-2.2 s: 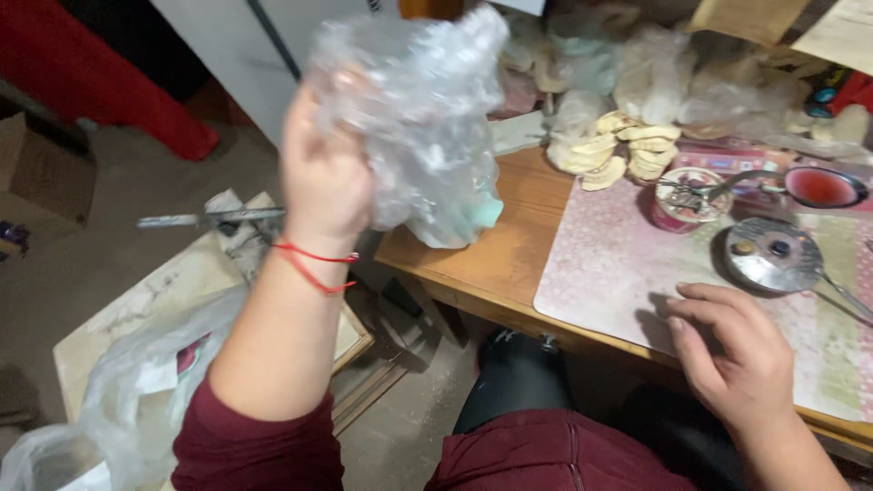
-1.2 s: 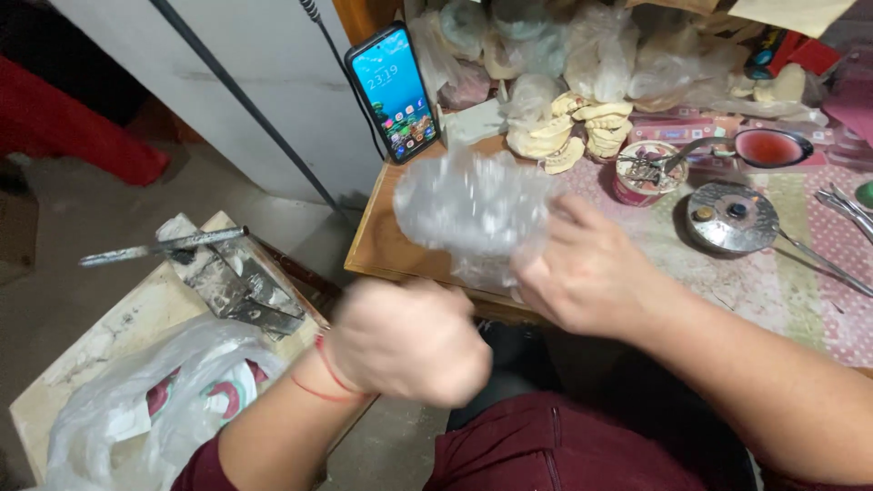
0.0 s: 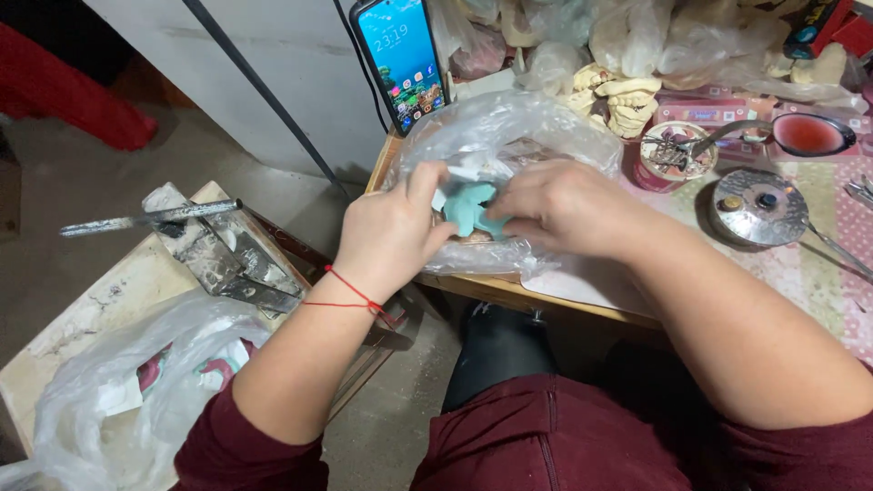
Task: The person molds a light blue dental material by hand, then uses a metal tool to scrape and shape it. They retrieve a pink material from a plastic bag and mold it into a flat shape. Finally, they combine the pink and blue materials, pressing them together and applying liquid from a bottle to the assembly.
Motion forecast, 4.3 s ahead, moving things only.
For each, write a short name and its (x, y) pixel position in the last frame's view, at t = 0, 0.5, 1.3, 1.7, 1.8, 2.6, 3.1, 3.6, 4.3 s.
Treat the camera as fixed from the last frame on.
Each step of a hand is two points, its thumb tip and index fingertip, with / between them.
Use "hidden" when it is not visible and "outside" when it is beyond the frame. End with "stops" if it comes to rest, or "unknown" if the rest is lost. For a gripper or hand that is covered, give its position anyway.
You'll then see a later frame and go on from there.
clear plastic bag: (498, 177) (490, 180) (474, 190) stops
light blue upper dental cast: (471, 209) (483, 212) (486, 189) (654, 274) (681, 282) (817, 319) (822, 328) (835, 341) (854, 354)
left hand: (443, 235)/(446, 171) (455, 221)/(453, 164) (487, 199)/(470, 169) (665, 290)/(640, 222) (693, 309)/(665, 228) (817, 349)/(813, 270) (828, 344)/(855, 296) (832, 336)/outside (865, 336)/outside
right hand: (501, 226)/(498, 213) (509, 238)/(488, 134) (511, 235)/(513, 135) (705, 287)/(699, 264) (729, 301)/(725, 272) (836, 359)/(857, 319) (831, 361)/(853, 325) stops

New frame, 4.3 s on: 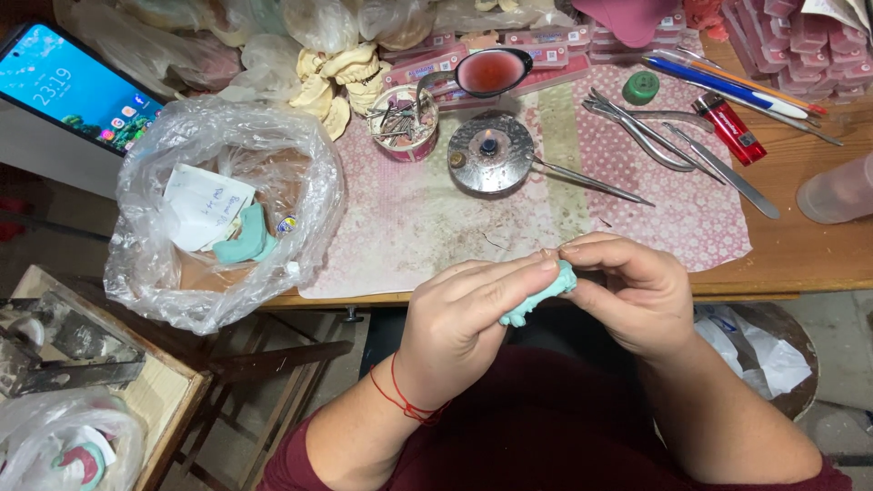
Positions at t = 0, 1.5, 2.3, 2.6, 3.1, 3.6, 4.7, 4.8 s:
light blue upper dental cast: (540, 291) (541, 321) (507, 251) stops
pink wax sheet: (630, 15) (630, 15) (630, 15) (630, 15) outside (620, 44) (496, 145) (506, 137)
left hand: (511, 281)/(553, 270) (530, 355)/(546, 268) (511, 283)/(490, 220) (508, 287)/(485, 224) (497, 291)/(480, 249) (462, 293)/(451, 247) (424, 117)/(402, 142) (430, 122)/(408, 152)
right hand: (561, 292)/(568, 255) (577, 385)/(597, 324) (533, 255)/(550, 239) (605, 109)/(623, 73) (636, 54)/(634, 52) (662, 93)/(665, 94) (537, 146)/(559, 143) (545, 142)/(566, 139)

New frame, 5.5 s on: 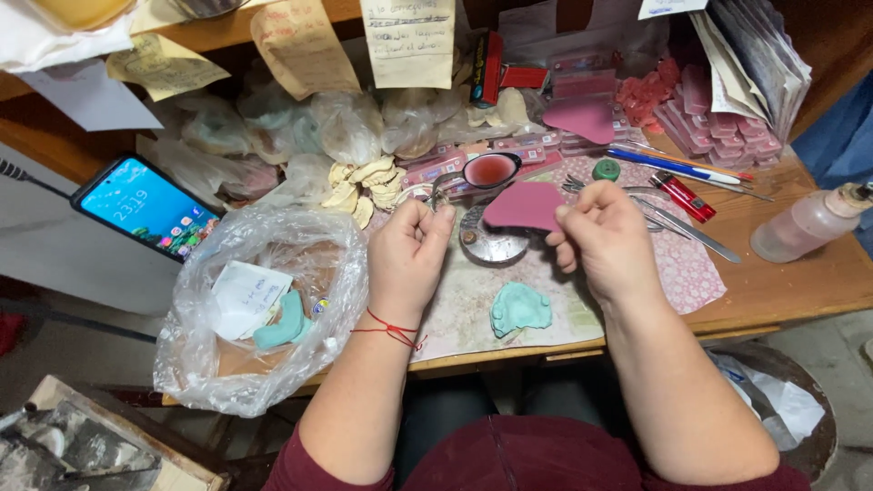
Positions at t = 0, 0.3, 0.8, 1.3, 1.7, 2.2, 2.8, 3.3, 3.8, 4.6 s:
pink wax sheet: (525, 207) (523, 207) (497, 232) (480, 228) (507, 239) (500, 241) (513, 227) (516, 221) (470, 233) (498, 233)
left hand: (447, 208)/(430, 240) (443, 207)/(428, 240) (458, 221)/(450, 253) (457, 223)/(463, 247) (467, 235)/(481, 227) (456, 226)/(449, 223) (441, 218)/(430, 221) (443, 214)/(431, 221) (445, 220)/(452, 239) (468, 245)/(473, 237)
right hand: (552, 213)/(570, 210) (549, 214)/(567, 210) (531, 230)/(550, 224) (543, 219)/(558, 223) (560, 215)/(539, 211) (537, 229)/(543, 221) (547, 219)/(554, 214) (545, 219)/(551, 213) (542, 221)/(552, 218) (559, 224)/(549, 217)

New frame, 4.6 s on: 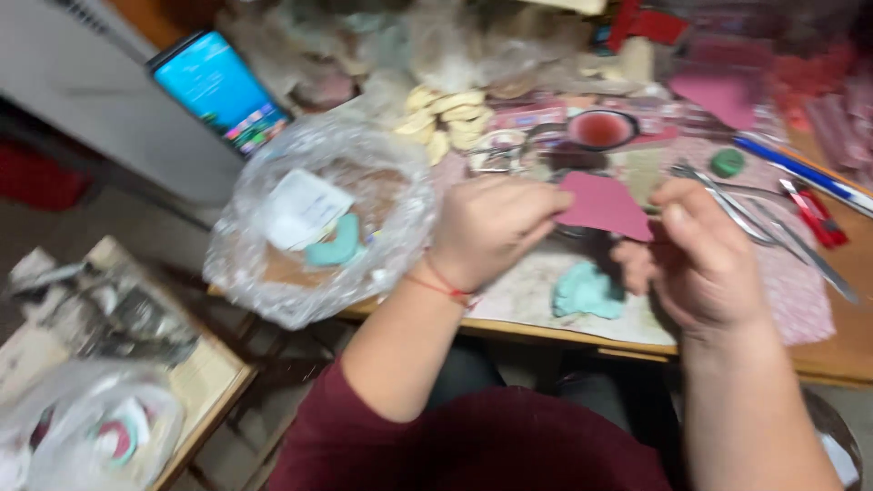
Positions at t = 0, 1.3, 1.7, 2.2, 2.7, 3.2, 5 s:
light blue horseshoe-shaped dental cast: (338, 245) (322, 221) (330, 230) (352, 229) (337, 231) stops
pink wax sheet: (602, 206) (596, 253) (597, 247) (572, 240) (601, 192) (614, 186) hidden
left hand: (559, 211)/(568, 204) (327, 224)/(314, 202) (311, 234)/(308, 206) (333, 234)/(328, 209) (343, 221)/(329, 191) (543, 184)/(522, 193) unknown
right hand: (670, 212)/(656, 201) (642, 271)/(666, 262) (644, 266)/(667, 259) (618, 254)/(646, 251) (633, 211)/(653, 206) (645, 203)/(666, 198) unknown

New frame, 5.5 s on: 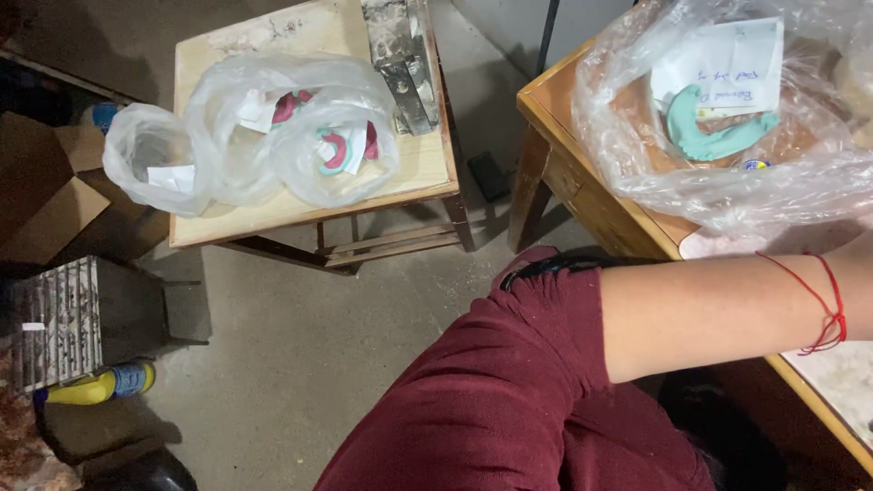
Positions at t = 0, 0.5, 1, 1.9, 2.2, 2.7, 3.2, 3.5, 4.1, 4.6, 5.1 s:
left hand: (867, 274)/outside outside outside outside outside outside outside outside outside outside outside

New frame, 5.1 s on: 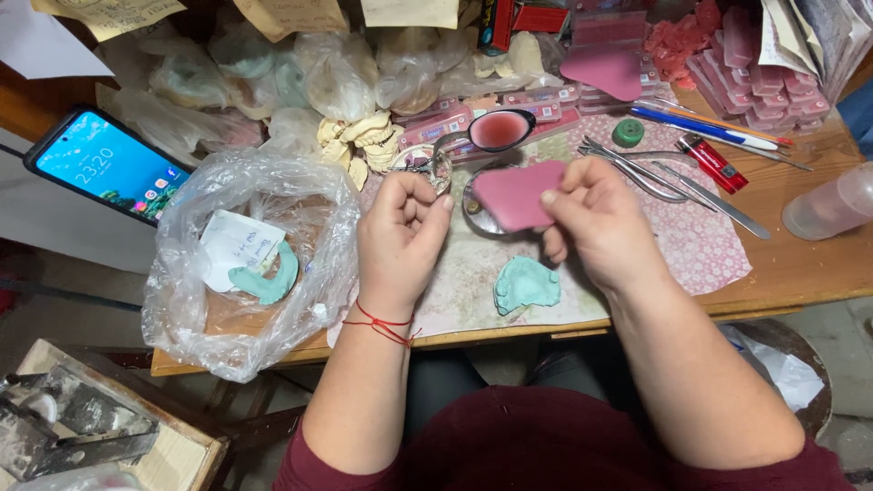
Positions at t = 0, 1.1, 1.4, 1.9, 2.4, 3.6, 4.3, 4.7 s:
pink wax sheet: (520, 195) (474, 199) (484, 202) (483, 200) (505, 197) (497, 205) (473, 198) (490, 192)
left hand: (439, 199)/(426, 197) (436, 202)/(444, 215) (442, 203)/(446, 216) (442, 208)/(441, 201) (465, 221)/(470, 212) (459, 203)/(459, 228) (448, 201)/(452, 222) (467, 216)/(461, 219)

